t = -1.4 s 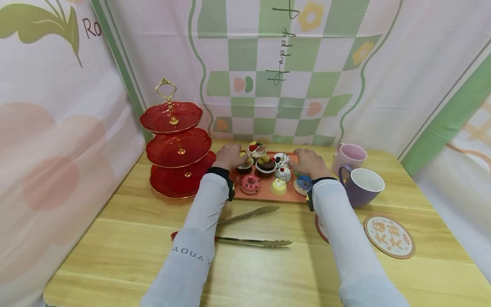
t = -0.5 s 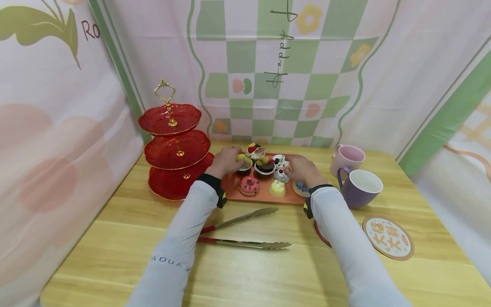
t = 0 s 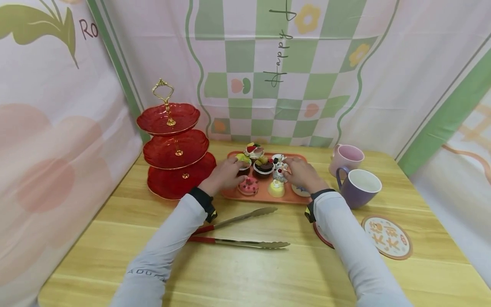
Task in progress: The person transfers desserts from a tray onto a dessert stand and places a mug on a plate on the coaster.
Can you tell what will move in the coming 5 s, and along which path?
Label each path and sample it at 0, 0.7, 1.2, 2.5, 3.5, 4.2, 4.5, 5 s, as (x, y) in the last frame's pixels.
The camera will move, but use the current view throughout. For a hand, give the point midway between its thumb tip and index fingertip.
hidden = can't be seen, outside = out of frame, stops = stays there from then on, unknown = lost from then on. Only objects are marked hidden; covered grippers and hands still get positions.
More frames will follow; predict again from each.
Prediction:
left hand: (255, 172) (250, 191) (247, 207) (232, 236) (227, 239) (233, 237) (234, 236) (233, 233)
right hand: (291, 167) (292, 180) (293, 187) (310, 211) (313, 213) (316, 210) (316, 210) (319, 204)

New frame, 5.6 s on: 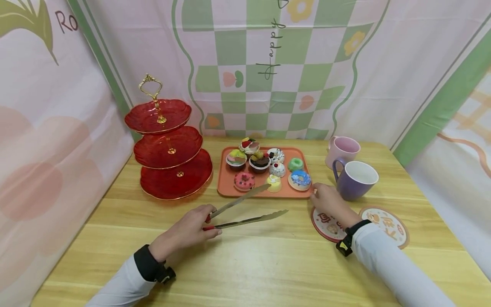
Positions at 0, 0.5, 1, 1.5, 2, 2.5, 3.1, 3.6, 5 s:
metal tongs with red handles: (228, 216) (225, 209) (225, 194) (230, 187) (234, 183) (236, 181) (236, 181) (234, 182) (216, 182)
dark chocolate cupcake with fruit: (259, 162) (259, 162) (259, 162) (259, 162) (259, 162) (259, 162) (260, 160) (262, 161) (244, 158)
left hand: (226, 226) (224, 221) (225, 209) (230, 202) (236, 198) (238, 195) (236, 195) (236, 196) (220, 196)

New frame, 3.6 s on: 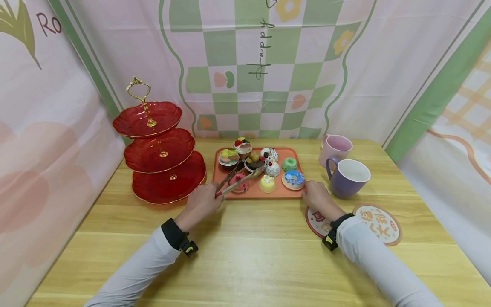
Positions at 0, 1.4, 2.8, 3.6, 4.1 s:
metal tongs with red handles: (228, 183) (209, 184) (177, 183) (171, 184) (171, 185)
dark chocolate cupcake with fruit: (255, 162) (237, 159) (200, 155) (189, 159) (188, 160)
left hand: (230, 197) (213, 199) (179, 197) (170, 199) (170, 201)

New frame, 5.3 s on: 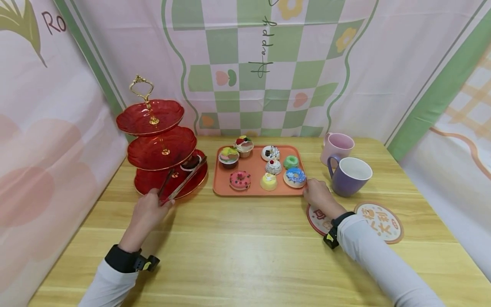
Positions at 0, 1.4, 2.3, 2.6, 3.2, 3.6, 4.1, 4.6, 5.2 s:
metal tongs with red handles: (174, 187) (174, 198) (191, 192) (195, 190) (202, 184) (205, 182) (207, 181) stops
left hand: (173, 201) (176, 214) (190, 212) (193, 208) (200, 202) (205, 197) (209, 194) stops

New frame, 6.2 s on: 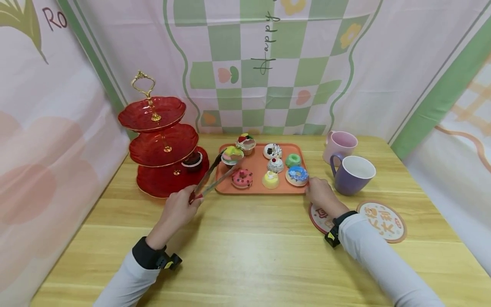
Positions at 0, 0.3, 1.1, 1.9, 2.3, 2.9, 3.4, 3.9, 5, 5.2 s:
metal tongs with red handles: (208, 182) (202, 186) (192, 193) (173, 200) (163, 205) (152, 210) (139, 209) (133, 203) (135, 205) (134, 207)
cupcake with yellow, green and pink topping: (232, 156) (229, 158) (222, 161) (205, 165) (193, 168) (179, 171) (163, 173) (153, 172) (157, 174) (157, 174)
left hand: (209, 197) (205, 200) (193, 208) (176, 213) (166, 218) (154, 222) (142, 222) (135, 216) stops

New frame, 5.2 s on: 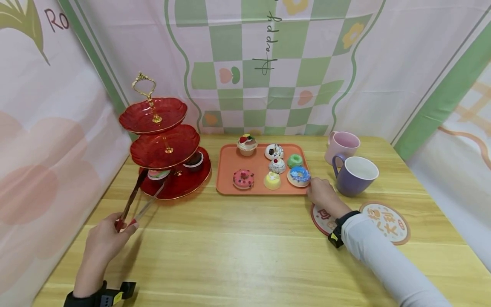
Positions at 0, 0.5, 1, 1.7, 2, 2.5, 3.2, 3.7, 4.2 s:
metal tongs with red handles: (136, 208) (132, 215) (129, 220) (141, 222) (153, 217) (187, 201) (205, 187) (215, 176) (221, 171)
left hand: (135, 220) (130, 227) (128, 236) (139, 241) (152, 231) (184, 219) (203, 204) (215, 192) (221, 186)

